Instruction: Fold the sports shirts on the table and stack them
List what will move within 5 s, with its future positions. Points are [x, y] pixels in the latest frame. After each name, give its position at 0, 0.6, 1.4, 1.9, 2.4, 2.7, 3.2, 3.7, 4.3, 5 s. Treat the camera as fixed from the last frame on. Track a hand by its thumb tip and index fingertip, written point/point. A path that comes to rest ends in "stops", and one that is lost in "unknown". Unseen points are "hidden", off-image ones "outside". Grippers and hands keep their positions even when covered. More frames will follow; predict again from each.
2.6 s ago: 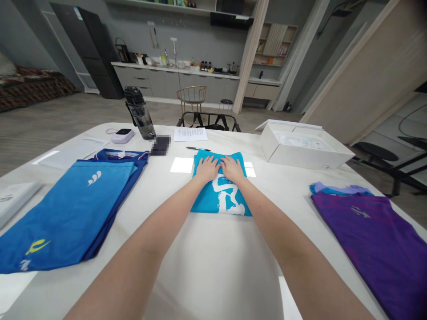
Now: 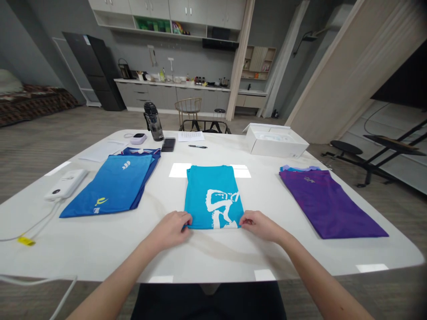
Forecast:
turquoise shirt with white print: [213, 196] [213, 197] [215, 193] [268, 200] [326, 217] [353, 201] [324, 198] [316, 197] stops
left hand: [187, 226]/[191, 227] [195, 175]/[188, 171] [198, 167]/[199, 163] [247, 164]/[247, 161] [299, 184]/[300, 183] [321, 171]/[318, 169] [298, 177]/[290, 170] [308, 192]/[304, 182] [315, 221]/[316, 209] [171, 172]/[172, 164]
right hand: [243, 224]/[240, 227] [226, 175]/[229, 175] [235, 172]/[234, 169] [295, 181]/[291, 177] [350, 200]/[344, 193] [371, 178]/[368, 173] [336, 174]/[337, 172] [313, 183]/[312, 178] [322, 204]/[324, 196] [187, 179]/[186, 177]

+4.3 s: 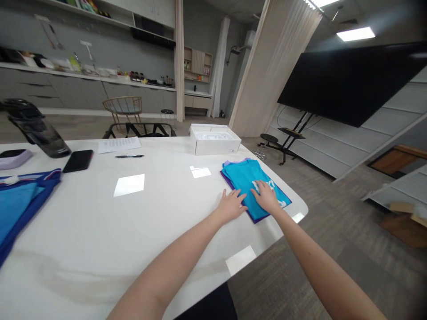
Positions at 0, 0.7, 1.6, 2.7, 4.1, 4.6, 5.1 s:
blue Yantai marathon shirt: [15, 209] [15, 209] outside [127, 220] [149, 235] stops
left hand: [246, 208]/[247, 196] [70, 203]/[73, 190] [10, 208]/[21, 205] [131, 191]/[120, 187] [117, 184]/[119, 182] [139, 180]/[142, 181] [95, 186]/[92, 180]
right hand: [252, 190]/[253, 182] [103, 205]/[102, 203] [74, 206]/[73, 208] [161, 215]/[156, 205] [154, 192]/[156, 189] [148, 180]/[148, 181] [135, 187]/[138, 185]

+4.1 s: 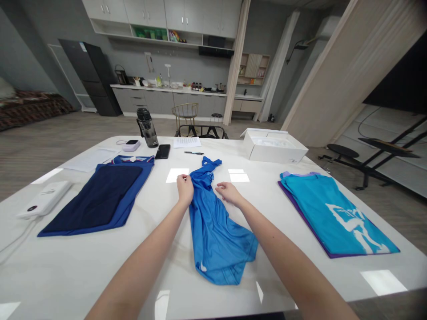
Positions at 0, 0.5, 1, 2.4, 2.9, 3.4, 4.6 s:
blue Yantai marathon shirt: [215, 227] [215, 226] [212, 225] [217, 218] [218, 210] [219, 209] [220, 200]
left hand: [191, 175]/[191, 173] [205, 175]/[207, 176] [176, 173]/[175, 168] [199, 185]/[193, 176] [194, 184]/[187, 173] [197, 171]/[191, 167] [192, 153]/[191, 154]
right hand: [215, 188]/[216, 186] [210, 177]/[209, 178] [201, 180]/[201, 179] [222, 179]/[222, 180] [266, 178]/[269, 179] [227, 173]/[231, 167] [236, 158]/[238, 159]

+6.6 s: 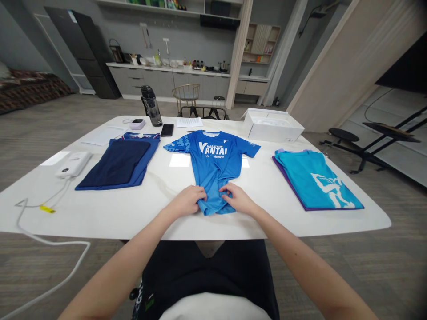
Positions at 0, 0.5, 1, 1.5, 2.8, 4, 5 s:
blue Yantai marathon shirt: [213, 169] [214, 171] [216, 175] [215, 179] [215, 179] [215, 179] [219, 176]
left hand: [197, 202]/[206, 203] [196, 206]/[202, 206] [193, 214]/[190, 210] [188, 217]/[181, 211] [197, 198]/[195, 185] [195, 159]/[188, 153] [209, 141]/[209, 137]
right hand: [222, 195]/[219, 191] [221, 197]/[219, 194] [251, 204]/[261, 209] [255, 214]/[259, 217] [239, 201]/[238, 189] [238, 158]/[243, 154] [252, 145]/[253, 144]

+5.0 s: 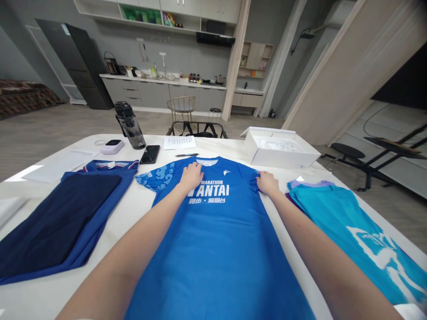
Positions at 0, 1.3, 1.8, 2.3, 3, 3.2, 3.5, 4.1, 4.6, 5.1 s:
blue Yantai marathon shirt: [215, 231] [220, 219] [207, 226] [205, 229] [201, 230] [203, 233] [203, 233] [199, 225] [197, 223] [191, 231]
left hand: [202, 172]/[202, 165] [220, 148]/[222, 147] [200, 173]/[196, 169] [195, 175]/[193, 177] [195, 169]/[197, 162] [200, 183]/[199, 173] [206, 200]/[210, 191] [220, 250]/[230, 241] [244, 265]/[248, 263] [229, 319]/[242, 319]
right hand: [258, 176]/[258, 173] [234, 157]/[236, 161] [219, 162]/[214, 155] [218, 159]/[218, 159] [219, 158]/[220, 152] [211, 169]/[212, 162] [220, 189]/[220, 179] [241, 270]/[239, 255] outside outside

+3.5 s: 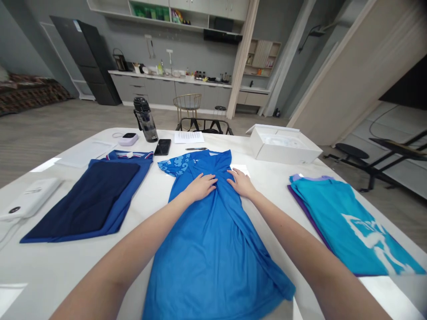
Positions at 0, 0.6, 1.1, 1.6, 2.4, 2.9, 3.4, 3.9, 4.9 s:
blue Yantai marathon shirt: [210, 222] [206, 212] [205, 209] [202, 214] [205, 219] [205, 224] [207, 224] [207, 224] [208, 207]
left hand: [215, 187]/[219, 181] [229, 227]/[237, 222] [250, 239]/[253, 239] [237, 275]/[248, 277] outside outside [208, 224]/[211, 214] [182, 168]/[182, 166] [193, 157]/[191, 156]
right hand: [228, 179]/[227, 171] [246, 243]/[245, 232] [282, 285]/[282, 286] outside [272, 319]/[269, 308] outside [232, 230]/[232, 230] [205, 171]/[204, 169] [231, 151]/[231, 149]

